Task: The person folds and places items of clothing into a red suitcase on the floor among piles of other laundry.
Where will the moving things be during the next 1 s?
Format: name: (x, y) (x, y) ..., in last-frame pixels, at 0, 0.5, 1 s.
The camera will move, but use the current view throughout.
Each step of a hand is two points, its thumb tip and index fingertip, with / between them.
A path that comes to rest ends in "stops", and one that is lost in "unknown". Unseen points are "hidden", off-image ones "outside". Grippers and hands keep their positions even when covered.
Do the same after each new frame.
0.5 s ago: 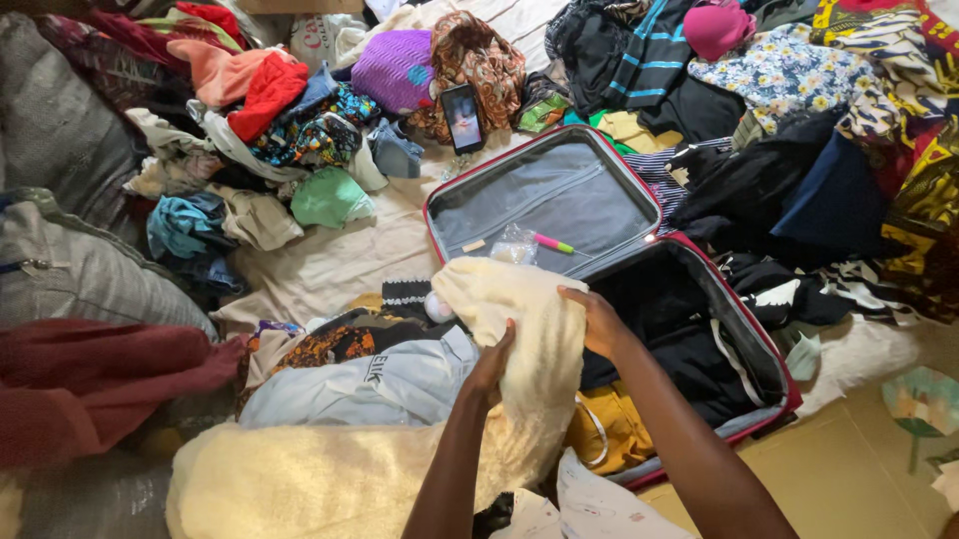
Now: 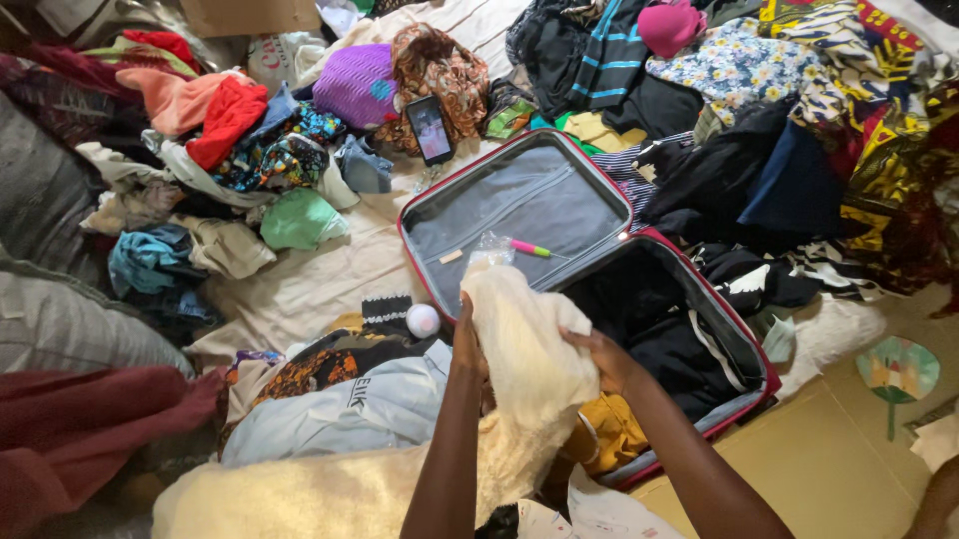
cream fluffy garment: (506, 419) (513, 413) (508, 449)
left hand: (478, 296)/(501, 288) (554, 317)/(556, 279) (564, 344)/(533, 278)
right hand: (564, 331)/(546, 328) (617, 272)/(576, 268) (560, 335)/(563, 294)

